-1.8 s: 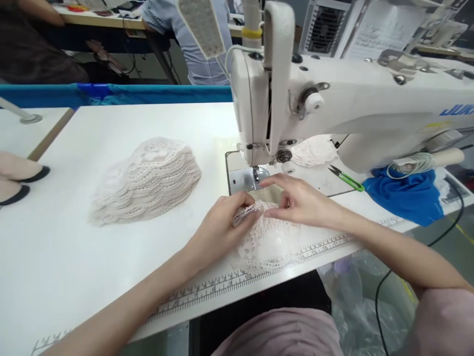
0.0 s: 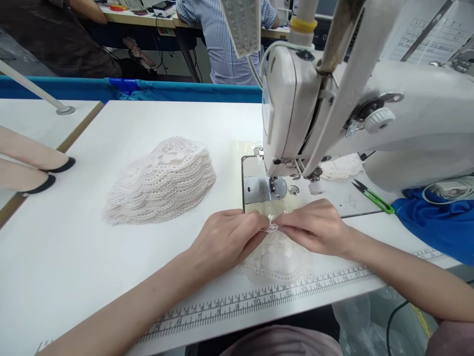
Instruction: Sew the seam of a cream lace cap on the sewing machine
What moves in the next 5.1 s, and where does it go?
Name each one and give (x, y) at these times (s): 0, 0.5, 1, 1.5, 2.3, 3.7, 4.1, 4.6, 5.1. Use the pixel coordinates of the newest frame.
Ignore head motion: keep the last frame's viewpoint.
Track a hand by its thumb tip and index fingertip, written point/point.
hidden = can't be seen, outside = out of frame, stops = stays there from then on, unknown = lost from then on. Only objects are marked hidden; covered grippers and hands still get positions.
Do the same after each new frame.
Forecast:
cream lace cap piece: (276, 254) (275, 261) (284, 237) (285, 231) (285, 222) (279, 205) (280, 197) (280, 198) (288, 206)
left hand: (267, 226)/(265, 231) (272, 228)/(277, 233) (270, 219)/(279, 212) (274, 219)/(283, 204) (277, 217)/(278, 198) (272, 220)/(274, 208) (276, 211)/(262, 224) (279, 215)/(258, 232) (260, 217)/(284, 221)
right hand: (283, 227)/(277, 224) (284, 237)/(286, 242) (277, 199)/(276, 202) (281, 205)/(282, 200) (282, 200)/(280, 190) (291, 221)/(288, 218) (292, 204)/(284, 205) (291, 203)/(281, 205) (339, 175)/(335, 168)

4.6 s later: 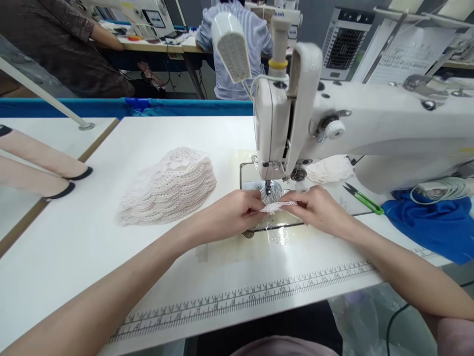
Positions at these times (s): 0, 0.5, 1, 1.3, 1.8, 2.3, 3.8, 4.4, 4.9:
cream lace cap piece: (273, 200) (281, 207) (281, 209) (280, 209) (274, 205) (272, 202) (270, 201) (270, 195) (271, 194)
left hand: (271, 214)/(253, 231) (255, 218)/(277, 222) (254, 219)/(275, 226) (257, 220)/(276, 222) (267, 219)/(266, 233) (268, 216)/(265, 230) (259, 217)/(273, 205) (264, 218)/(276, 211) (263, 219)/(275, 211)
right hand: (283, 205)/(275, 207) (313, 175)/(311, 170) (308, 173)/(308, 180) (324, 176)/(318, 181) (292, 215)/(279, 214) (284, 210)/(274, 212) (288, 205)/(275, 208) (282, 207)/(276, 211) (283, 206)/(276, 211)

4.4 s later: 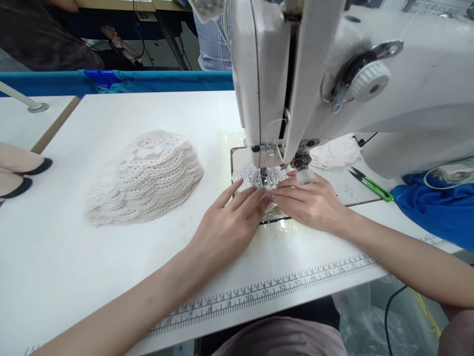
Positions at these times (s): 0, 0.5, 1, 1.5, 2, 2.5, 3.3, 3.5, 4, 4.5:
cream lace cap piece: (267, 185) (267, 183) (264, 180) (263, 178) (257, 174) (253, 168) (254, 167) (254, 167) (254, 163) (268, 215)
left hand: (260, 211)/(273, 202) (259, 213)/(272, 202) (265, 198)/(268, 189) (262, 187)/(266, 189) (268, 213)/(269, 199) (265, 205)/(268, 190) (261, 201)/(269, 190) (262, 200)/(268, 189) (256, 192)/(261, 175) (257, 201)/(270, 191)
right hand: (281, 198)/(274, 203) (281, 197)/(273, 202) (274, 193)/(271, 187) (271, 193)/(269, 184) (278, 201)/(273, 198) (278, 194)/(271, 190) (277, 191)/(275, 187) (277, 191)/(274, 187) (278, 189)/(273, 186) (286, 195)/(269, 194)

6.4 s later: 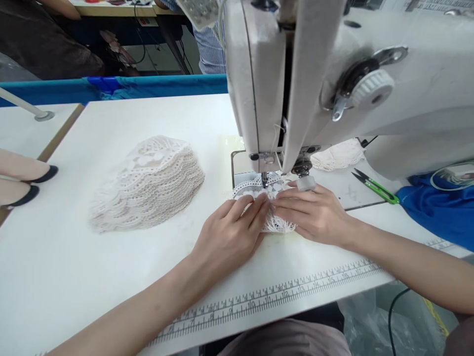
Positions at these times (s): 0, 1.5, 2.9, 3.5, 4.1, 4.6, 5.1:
cream lace cap piece: (270, 201) (266, 194) (260, 183) (255, 173) (251, 164) (247, 218) (280, 249)
left hand: (265, 221)/(273, 203) (262, 216)/(272, 203) (266, 215)/(266, 201) (265, 207)/(263, 191) (264, 201)/(260, 181) (290, 277)/(285, 267) (256, 209)/(258, 211)
right hand: (287, 208)/(276, 213) (283, 204)/(272, 206) (274, 209)/(272, 201) (273, 202)/(270, 191) (277, 200)/(272, 187) (278, 230)/(262, 232) (286, 226)/(276, 230)

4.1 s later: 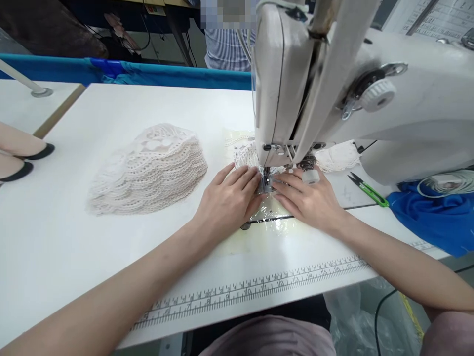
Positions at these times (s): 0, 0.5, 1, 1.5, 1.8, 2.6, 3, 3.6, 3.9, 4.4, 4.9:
cream lace cap piece: (256, 158) (249, 209) (279, 240) (288, 241) (290, 243) (286, 242) (287, 245) (287, 244) stops
left hand: (265, 195)/(263, 176) (287, 265)/(283, 256) (258, 201)/(259, 204) (268, 201)/(268, 205) (273, 210)/(269, 207) (264, 207)/(268, 211) (267, 208)/(271, 214) (266, 207)/(270, 215) (266, 208)/(270, 216) (268, 210)/(270, 220) (267, 208)/(283, 203)
right hand: (277, 194)/(273, 183) (277, 222)/(262, 223) (285, 218)/(276, 222) (274, 208)/(275, 206) (275, 206)/(273, 205) (284, 209)/(277, 200) (286, 209)/(278, 202) (286, 209)/(279, 199) (285, 210)/(278, 199) (284, 211)/(274, 203) (287, 213)/(284, 220)

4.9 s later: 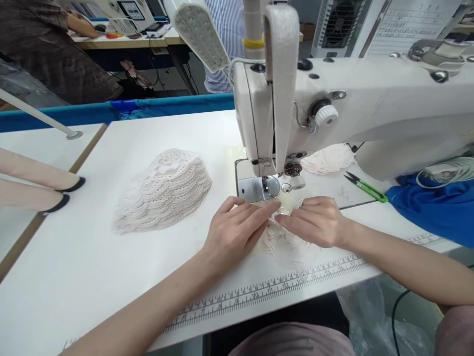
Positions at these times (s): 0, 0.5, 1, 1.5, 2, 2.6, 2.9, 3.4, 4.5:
cream lace cap piece: (289, 246) (301, 265) (296, 228) (294, 224) (293, 224) (294, 224) (294, 224) (294, 223) (288, 215)
left hand: (265, 214)/(278, 208) (283, 236)/(284, 246) (270, 221)/(279, 216) (273, 223)/(280, 211) (273, 222)/(277, 210) (273, 222)/(276, 210) (272, 222)/(276, 210) (273, 222)/(277, 209) (269, 218)/(273, 203)
right hand: (283, 217)/(282, 224) (285, 233)/(283, 237) (272, 197)/(271, 197) (282, 192)/(268, 192) (283, 190)/(269, 192) (282, 190)/(266, 188) (284, 191)/(265, 188) (284, 190)/(276, 195) (284, 192)/(279, 197)

